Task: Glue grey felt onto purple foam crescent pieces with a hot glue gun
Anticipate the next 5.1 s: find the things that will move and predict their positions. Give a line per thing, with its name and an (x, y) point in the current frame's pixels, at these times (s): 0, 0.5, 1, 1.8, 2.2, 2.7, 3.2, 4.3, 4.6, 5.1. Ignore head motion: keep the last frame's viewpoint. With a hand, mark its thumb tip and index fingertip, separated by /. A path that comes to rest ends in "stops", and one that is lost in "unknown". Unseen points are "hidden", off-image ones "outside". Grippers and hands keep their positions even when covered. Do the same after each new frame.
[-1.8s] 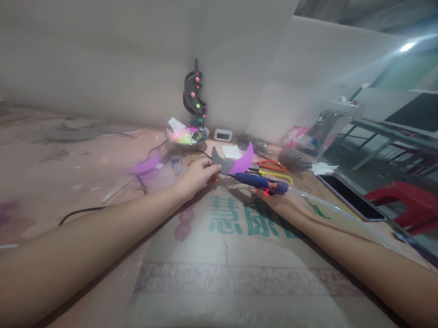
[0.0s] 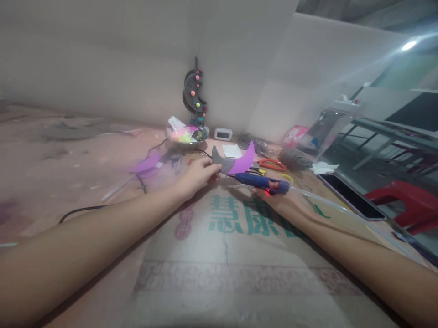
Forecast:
blue hot glue gun: hidden (264, 183) (265, 181) (263, 183) (266, 182) (265, 183) (264, 182) (270, 177) (281, 164) (264, 153)
grey felt and purple foam crescent piece: (235, 163) (235, 164) (235, 163) (235, 163) (236, 162) (235, 162) (235, 162) (233, 167) (234, 174) (242, 176)
left hand: (221, 167)/(216, 171) (222, 167)/(217, 173) (222, 167)/(216, 173) (222, 167)/(216, 173) (221, 166)/(215, 172) (221, 166)/(215, 171) (221, 166)/(215, 171) (221, 168)/(214, 174) (225, 169)/(210, 175) (250, 178)/(249, 168)

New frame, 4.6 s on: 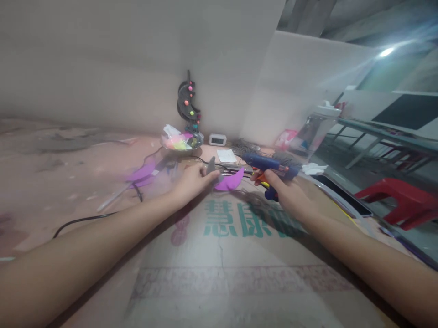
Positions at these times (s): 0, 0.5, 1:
blue hot glue gun: (270, 168) (253, 158) (221, 146)
left hand: (219, 174)/(204, 180) (241, 183)/(241, 173) (235, 161)/(231, 160)
right hand: (265, 170)/(256, 180) (247, 165)/(241, 166) (269, 147)/(264, 138)

